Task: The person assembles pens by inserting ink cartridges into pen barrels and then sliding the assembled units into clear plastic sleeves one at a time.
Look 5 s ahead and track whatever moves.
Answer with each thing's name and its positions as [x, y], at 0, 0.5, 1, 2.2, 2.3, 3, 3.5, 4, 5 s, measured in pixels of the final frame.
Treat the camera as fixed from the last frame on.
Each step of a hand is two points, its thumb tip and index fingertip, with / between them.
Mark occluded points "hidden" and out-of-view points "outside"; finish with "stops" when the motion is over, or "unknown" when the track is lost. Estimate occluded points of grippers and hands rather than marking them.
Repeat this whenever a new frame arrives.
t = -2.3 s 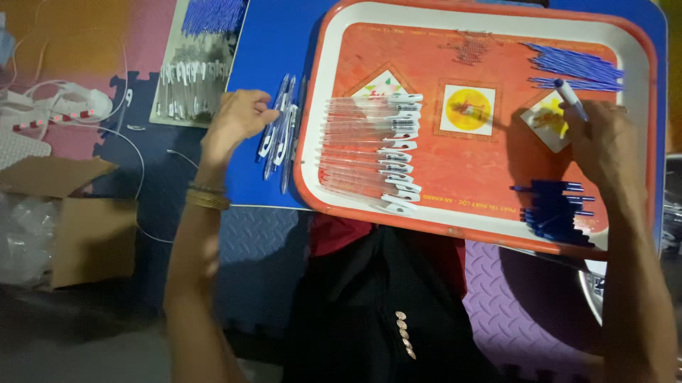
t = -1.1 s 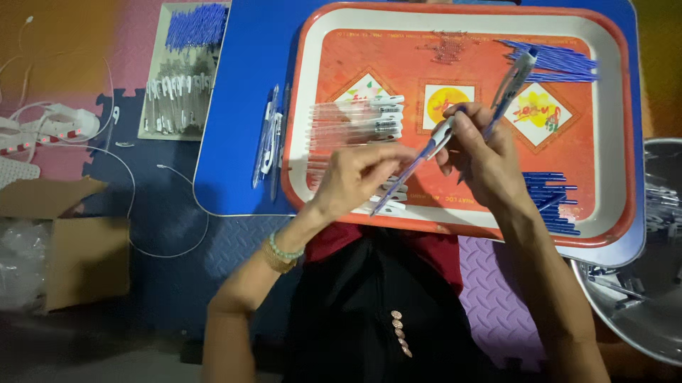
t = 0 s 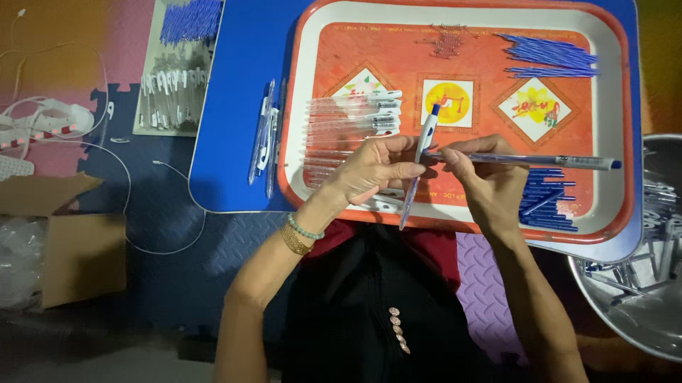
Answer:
clear pen with white clip and blue button: [527, 160] [529, 159] [499, 200] [581, 80] [577, 96] [517, 106] [526, 110] [543, 118] [537, 133]
clear pen barrel with white clip: [419, 167] [422, 169] [420, 170] [406, 214] [403, 214] [427, 151] [413, 102] [426, 116] [349, 92]
dark blue pen plunger: hidden hidden hidden [514, 139] [535, 142] [560, 137] [560, 137] hidden hidden
thin blue ink cartridge: hidden hidden hidden hidden hidden hidden [474, 140] [491, 143] [547, 98]
left hand: [424, 171]/[432, 148] [432, 174]/[438, 148] [432, 171]/[435, 152] [418, 216]/[445, 171] [416, 214]/[442, 173] [462, 172]/[440, 157] [435, 117]/[437, 120] [426, 120]/[448, 110] [369, 97]/[370, 85]
right hand: [441, 150]/[451, 149] [443, 148]/[455, 150] [439, 156]/[451, 148] [539, 115]/[533, 128] [558, 122]/[549, 141] [487, 142]/[458, 144] [497, 145]/[489, 156] [522, 149]/[519, 157] [554, 139]/[543, 124]

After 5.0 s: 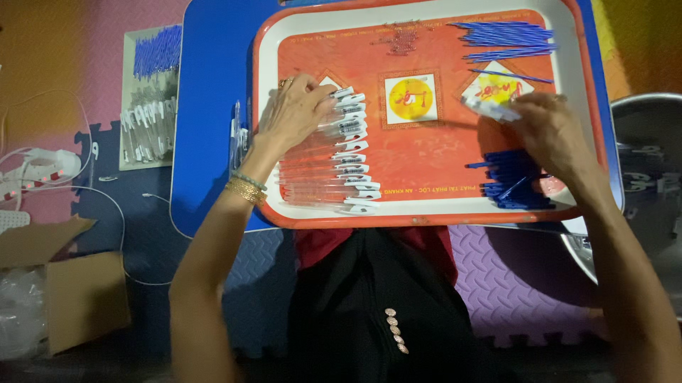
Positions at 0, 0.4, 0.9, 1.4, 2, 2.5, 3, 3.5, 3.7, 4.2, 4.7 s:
clear pen with white clip and blue button: [503, 113] [509, 129] [597, 112] [579, 131] [469, 126] [418, 155] [487, 157] [479, 157] [476, 157] [475, 156] [475, 164]
clear pen barrel with white clip: [238, 150] [238, 150] [234, 151] [231, 153] [276, 164] [355, 167] [362, 174] [369, 174] [372, 175] stops
left hand: [331, 102]/[332, 89] [403, 85]/[407, 75] [266, 73]/[262, 55] [242, 145]/[229, 135] [299, 164]/[294, 145] [359, 161]/[365, 126] [366, 152]/[384, 146] [372, 152]/[383, 153] [377, 157]/[390, 152] [375, 155]/[390, 165] [378, 157]/[392, 161]
right hand: [521, 116]/[508, 103] [516, 136]/[511, 128] [571, 133]/[554, 124] [551, 135]/[522, 145] [440, 162]/[416, 160] [402, 178]/[377, 196] [416, 159]/[420, 153] [401, 154]/[411, 149] [395, 156]/[406, 152] [401, 152]/[411, 150] [400, 160]/[410, 156]

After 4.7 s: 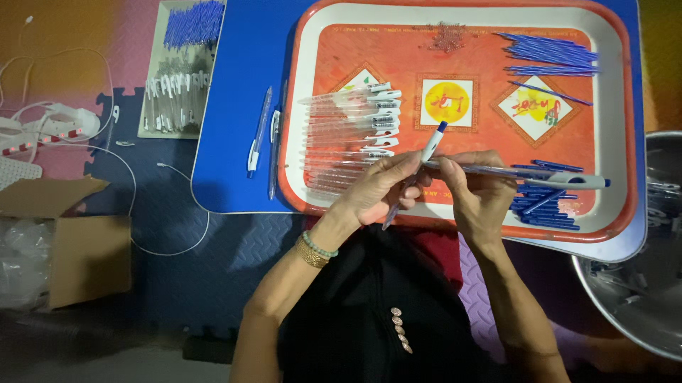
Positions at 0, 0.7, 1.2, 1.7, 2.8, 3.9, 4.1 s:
clear pen with white clip and blue button: [519, 174] [466, 228] [528, 114] [604, 81] [533, 118] [570, 112] [570, 112]
clear pen barrel with white clip: [413, 176] [414, 165] [413, 186] [409, 195] [425, 162] [400, 98] [363, 85]
dark blue pen plunger: hidden hidden [461, 143] [507, 134] [542, 158] stops
left hand: [418, 156]/[431, 162] [418, 155]/[430, 148] [433, 160]/[447, 173] [430, 183]/[447, 172] [444, 166]/[455, 150] [411, 95]/[413, 114] [381, 84]/[379, 91]
right hand: [441, 161]/[451, 159] [423, 166]/[428, 165] [471, 137]/[458, 124] [551, 103]/[533, 123] [502, 148]/[481, 146] [535, 139]/[530, 148] [534, 141]/[529, 149]

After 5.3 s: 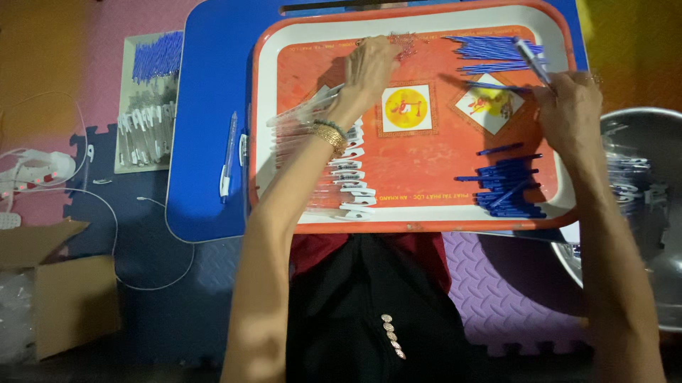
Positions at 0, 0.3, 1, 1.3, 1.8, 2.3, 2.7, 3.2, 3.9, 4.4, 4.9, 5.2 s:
clear pen with white clip and blue button: [538, 69] [489, 80] [509, 74] [425, 113] [462, 89] [493, 104] [481, 141] [475, 150] [460, 187] [476, 103] [491, 66] [531, 74]
clear pen barrel with white clip: [228, 157] [228, 157] [205, 161] [138, 141] [356, 168] [365, 168] [369, 172] [377, 175] [378, 178] [380, 190] [381, 218] [378, 223]
dark blue pen plunger: hidden hidden hidden hidden hidden hidden hidden hidden hidden [413, 133] [442, 136] [478, 131]
left hand: [396, 62]/[394, 57] [320, 45]/[323, 35] [222, 149]/[224, 137] [222, 116]/[214, 98] [350, 173]/[359, 167] [378, 170]/[388, 147] [380, 170]/[394, 152] [388, 179]/[396, 154] [392, 177]/[397, 153] [390, 192]/[403, 155] [392, 218]/[414, 165] [388, 223]/[415, 177]
right hand: [541, 89]/[546, 95] [504, 91]/[513, 105] [481, 106]/[465, 112] [404, 149]/[387, 135] [425, 123]/[415, 109] [477, 107]/[439, 112] [414, 149]/[427, 142] [405, 153]/[417, 154] [394, 163]/[404, 161] [433, 126]/[419, 112] [459, 95]/[448, 111] [496, 100]/[490, 113]

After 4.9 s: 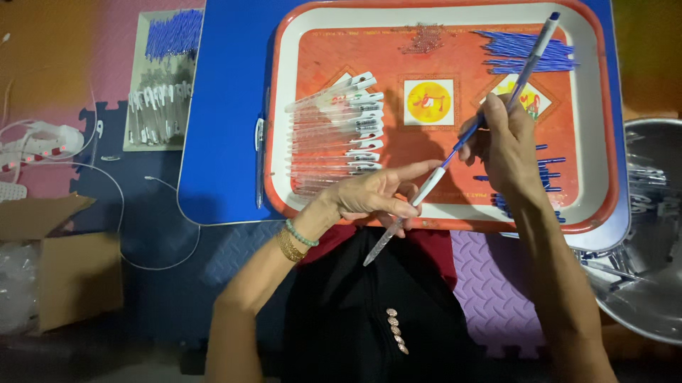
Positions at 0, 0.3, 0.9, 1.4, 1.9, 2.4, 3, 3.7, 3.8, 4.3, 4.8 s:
clear pen with white clip and blue button: [530, 66] [569, 77] [502, 131] [599, 56] [600, 57] [602, 57] [506, 59] [592, 69] [586, 90] [520, 147] [489, 149]
clear pen barrel with white clip: [405, 216] [400, 220] [404, 214] [394, 179] [385, 68] [366, 47] [332, 85] stops
clear pen barrel with white clip: [259, 162] [259, 162] [259, 162] [259, 162] [259, 162] hidden hidden [247, 166] [240, 165] [322, 155] [378, 175]
dark blue pen plunger: [467, 135] [505, 133] [523, 150] stops
thin blue ink cartridge: [448, 161] [449, 166] [460, 165] [514, 97] [502, 91] [520, 81] hidden hidden hidden hidden hidden
left hand: [414, 216]/[438, 164] [408, 221]/[437, 176] [413, 216]/[448, 169] [400, 183]/[433, 142] [418, 66]/[401, 62] [383, 56]/[391, 48] [341, 88]/[333, 89] [250, 146]/[249, 126] [244, 147]/[244, 130] [323, 146]/[325, 115] [379, 160]/[393, 143]
right hand: [492, 94]/[479, 111] [529, 101]/[521, 115] [485, 158]/[466, 152] [557, 76]/[552, 91] [563, 71]/[557, 84] [568, 72]/[560, 75] [507, 86]/[522, 101] [577, 87]/[539, 113] [581, 91]/[546, 115] [452, 150]/[461, 144] [421, 152]/[430, 148]

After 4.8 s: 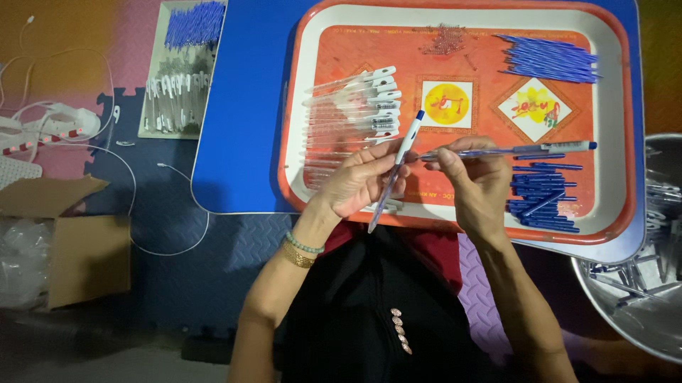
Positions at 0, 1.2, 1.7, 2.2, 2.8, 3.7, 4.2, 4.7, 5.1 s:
clear pen with white clip and blue button: [509, 151] [511, 159] [512, 169] [512, 174] [511, 170] [512, 179] [509, 181] [508, 198] [505, 124]
clear pen barrel with white clip: [396, 171] [414, 164] [413, 168] [440, 167] [458, 164] [423, 168] [421, 166] [427, 168] [436, 182]
left hand: [396, 157]/[411, 141] [411, 149]/[419, 144] [418, 146]/[428, 152] [418, 152]/[423, 158] [416, 153]/[430, 150] [421, 148]/[426, 158] [416, 156]/[425, 155] [416, 152]/[427, 148] [433, 168]/[452, 164]
right hand: [440, 151]/[449, 148] [436, 150]/[445, 150] [438, 155]/[449, 154] [439, 160]/[448, 160] [438, 159]/[446, 158] [438, 163]/[452, 162] [434, 162]/[443, 162] [432, 168]/[442, 166] [462, 145]/[452, 143]

